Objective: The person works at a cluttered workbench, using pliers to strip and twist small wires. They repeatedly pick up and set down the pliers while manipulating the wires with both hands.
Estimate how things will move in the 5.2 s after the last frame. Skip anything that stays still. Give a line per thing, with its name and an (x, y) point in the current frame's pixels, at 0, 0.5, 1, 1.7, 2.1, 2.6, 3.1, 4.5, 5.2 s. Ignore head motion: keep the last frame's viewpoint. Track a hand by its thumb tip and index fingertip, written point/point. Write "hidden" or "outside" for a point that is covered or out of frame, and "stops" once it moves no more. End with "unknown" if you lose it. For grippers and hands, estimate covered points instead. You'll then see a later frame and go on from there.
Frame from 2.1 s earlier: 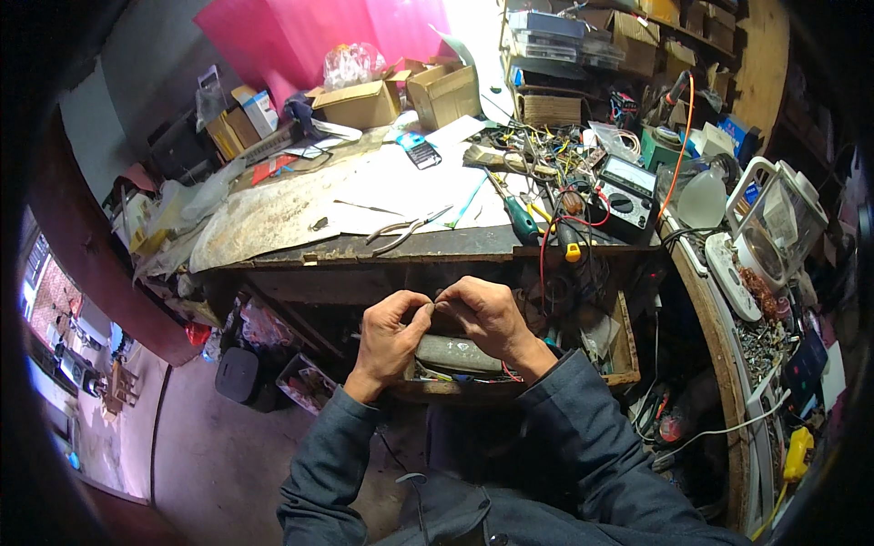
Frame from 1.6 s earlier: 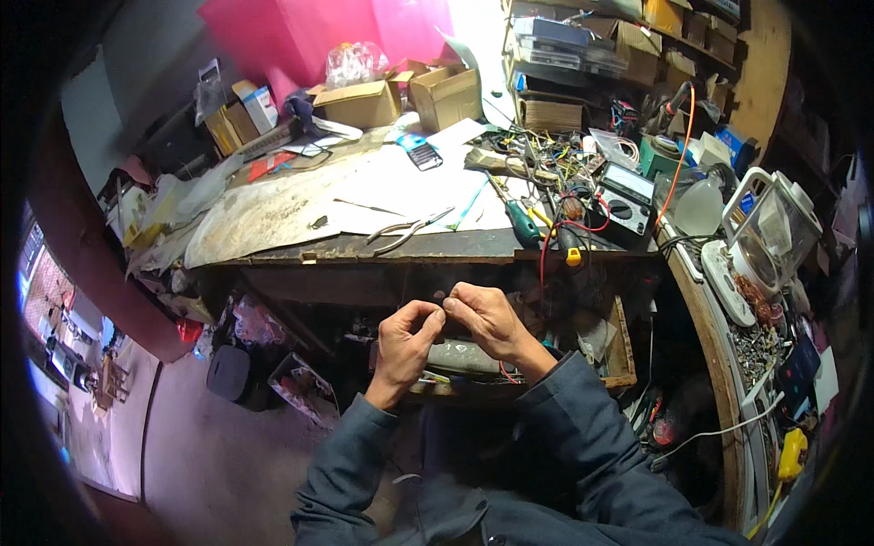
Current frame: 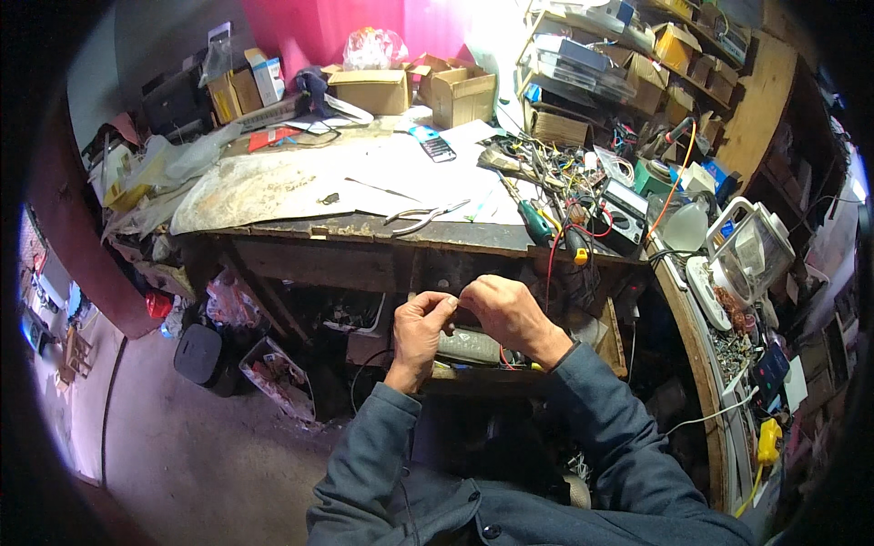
short thin wire: (455, 302) (455, 296) (461, 291) (456, 289) (456, 284) (462, 296) (458, 300) (458, 296) (472, 274)
short thin wire: (459, 299) (459, 293) (467, 286) hidden hidden (487, 229) stops
left hand: (452, 299)/(455, 301) (454, 299)/(456, 301) (460, 300)/(457, 282) (454, 293)/(458, 286) (449, 287)/(458, 281) (459, 299)/(465, 302) (453, 303)/(459, 311) (453, 302)/(450, 303) (371, 283)/(370, 264)
right hand: (469, 305)/(471, 299) (469, 311)/(468, 294) (469, 281)/(473, 287) (497, 212)/(500, 212) (479, 236)/(477, 237) (466, 292)/(467, 291) (462, 295)/(460, 299) (467, 289)/(470, 295) (480, 268)/(482, 279)

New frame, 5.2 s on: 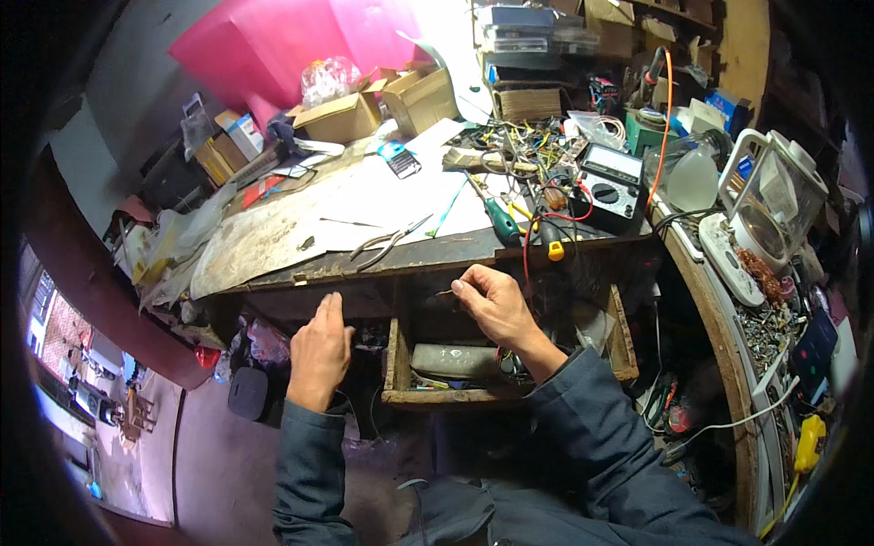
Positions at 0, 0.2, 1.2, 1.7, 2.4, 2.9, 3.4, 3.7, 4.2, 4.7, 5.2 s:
needle-nose pliers: (392, 240) (392, 240) (392, 240) (392, 240) (392, 240) (398, 236) (400, 232) (382, 266) (432, 325) stops
short thin wire: (447, 291) (446, 297) (445, 306) (442, 310) (440, 305) (438, 300) (438, 299) (444, 282) (442, 287) (445, 297) (445, 297)
left hand: (350, 317)/(346, 300) (332, 337)/(328, 338) (342, 353)/(352, 345) (309, 338)/(349, 333) (357, 317)/(351, 301) (392, 245)/(381, 238) (388, 235)/(378, 234) (386, 286)/(386, 293) (438, 340)/(446, 340) (438, 338)/(436, 334) (440, 339)/(438, 334)
right hand: (452, 284)/(461, 292) (455, 288)/(462, 295) (452, 301)/(462, 305) (450, 303)/(461, 309) (449, 301)/(458, 307) (448, 297)/(451, 307) (448, 297)/(452, 306) (456, 281)/(457, 291) (453, 289)/(460, 293) (451, 295)/(459, 299) (451, 298)/(462, 302)

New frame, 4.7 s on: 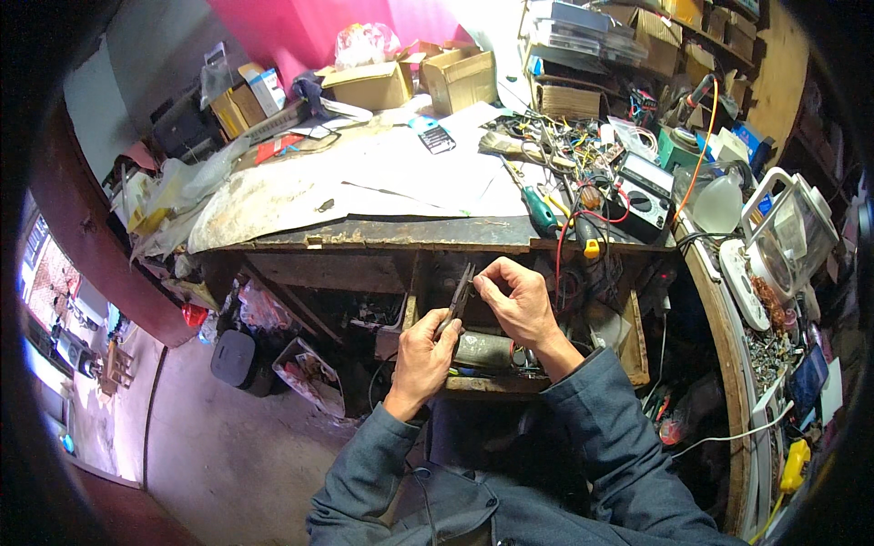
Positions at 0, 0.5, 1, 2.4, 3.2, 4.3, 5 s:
left hand: (457, 322)/(454, 317) (459, 323)/(456, 318) (456, 324)/(457, 315) (465, 324)/(462, 340) (457, 326)/(460, 341) (464, 325)/(455, 326) (461, 325)/(455, 327)
right hand: (478, 279)/(484, 284) (478, 282)/(487, 288) (478, 281)/(488, 289) (473, 286)/(482, 292) (468, 291)/(472, 299) (470, 282)/(471, 287) (467, 284)/(465, 286)

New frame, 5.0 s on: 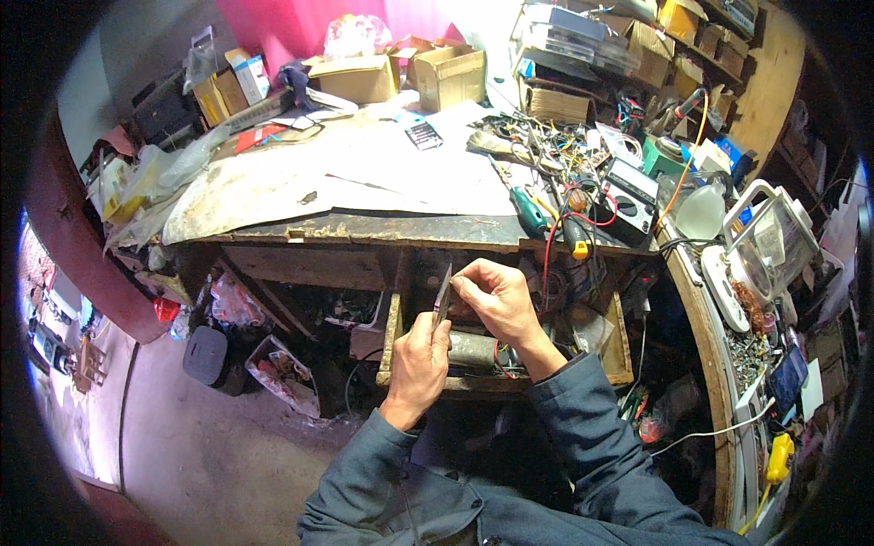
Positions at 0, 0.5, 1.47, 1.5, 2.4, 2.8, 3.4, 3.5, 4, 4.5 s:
needle-nose pliers: (441, 300) (443, 301) (440, 303) (435, 303) (276, 418) (275, 429) (239, 469) (235, 472) (222, 474) (239, 465)
short thin wire: (452, 278) (451, 283) (452, 275) (448, 273) (309, 352) (307, 358) (316, 315) (306, 332) (313, 363) (280, 394)
left hand: (447, 324)/(441, 327) (444, 321)/(441, 326) (446, 321)/(441, 325) (445, 320)/(440, 323) (328, 394)/(328, 392) (326, 404)/(330, 407) (311, 440)/(322, 448) (305, 441)/(317, 449) (291, 446)/(304, 452) (302, 441)/(314, 446)
right hand: (454, 283)/(451, 285) (454, 288)/(454, 286) (451, 279)/(452, 279) (449, 278)/(450, 278) (309, 356)/(313, 355) (309, 358)/(313, 358) (321, 306)/(325, 311) (312, 324)/(316, 326) (316, 369)/(319, 370) (286, 408)/(274, 386)

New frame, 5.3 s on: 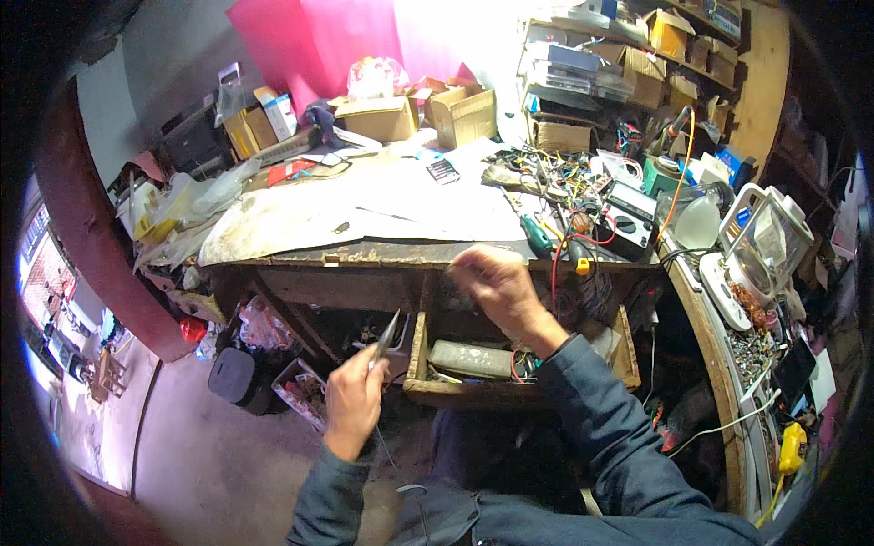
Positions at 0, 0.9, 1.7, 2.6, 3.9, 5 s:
needle-nose pliers: (384, 341) (414, 229) stops
short thin wire: hidden (504, 239) (487, 239) (477, 251) (443, 273) (431, 292)
left hand: (380, 362)/(380, 347) (484, 249)/(487, 245) (482, 246)/(474, 246) (466, 258)/(469, 253) (433, 277)/(429, 277) (428, 299)/(425, 299)
right hand: (456, 274)/(458, 269) (514, 233)/(513, 233) (504, 245)/(500, 241) (478, 252)/(481, 253) (458, 286)/(460, 270) (446, 301)/(448, 292)

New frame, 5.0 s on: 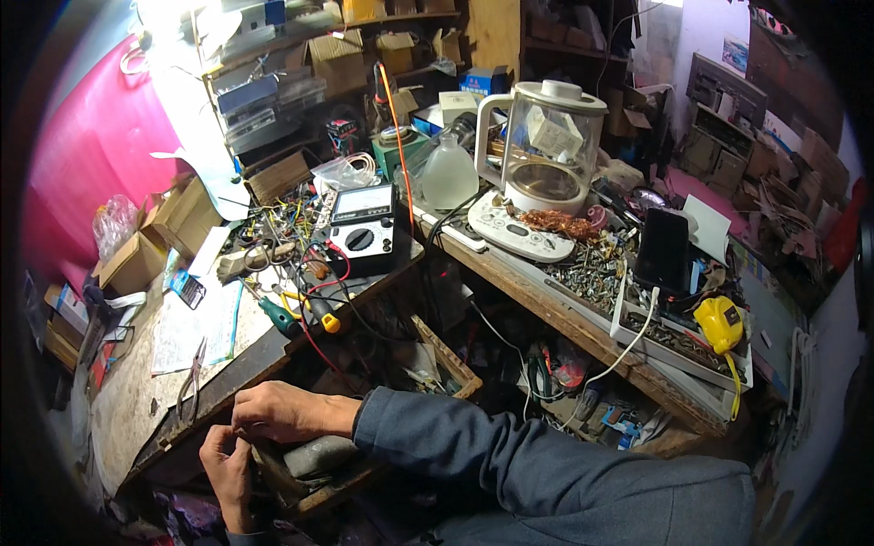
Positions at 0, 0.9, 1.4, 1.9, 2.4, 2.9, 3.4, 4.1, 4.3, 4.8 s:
short thin wire: (238, 431) (251, 432) (313, 451) (318, 453) (309, 455) (312, 449) (299, 457) (295, 459) (298, 458) (303, 463)
left hand: (243, 435)/(242, 436) (256, 445)/(243, 432) (313, 453)/(307, 454) (320, 455)/(314, 455) (309, 457)/(308, 456) (312, 453)/(310, 447) (310, 464)/(305, 461) (316, 469)/(307, 463) (310, 467)/(306, 459) (320, 469)/(310, 474)
right hand: (250, 434)/(245, 426) (251, 429)/(266, 430) (327, 289)/(329, 282) (519, 189)/(517, 179) (470, 183)/(472, 177) (327, 450)/(324, 440) (299, 461)/(307, 446) (296, 465)/(309, 449) (296, 463)/(312, 447) (306, 468)/(317, 451)

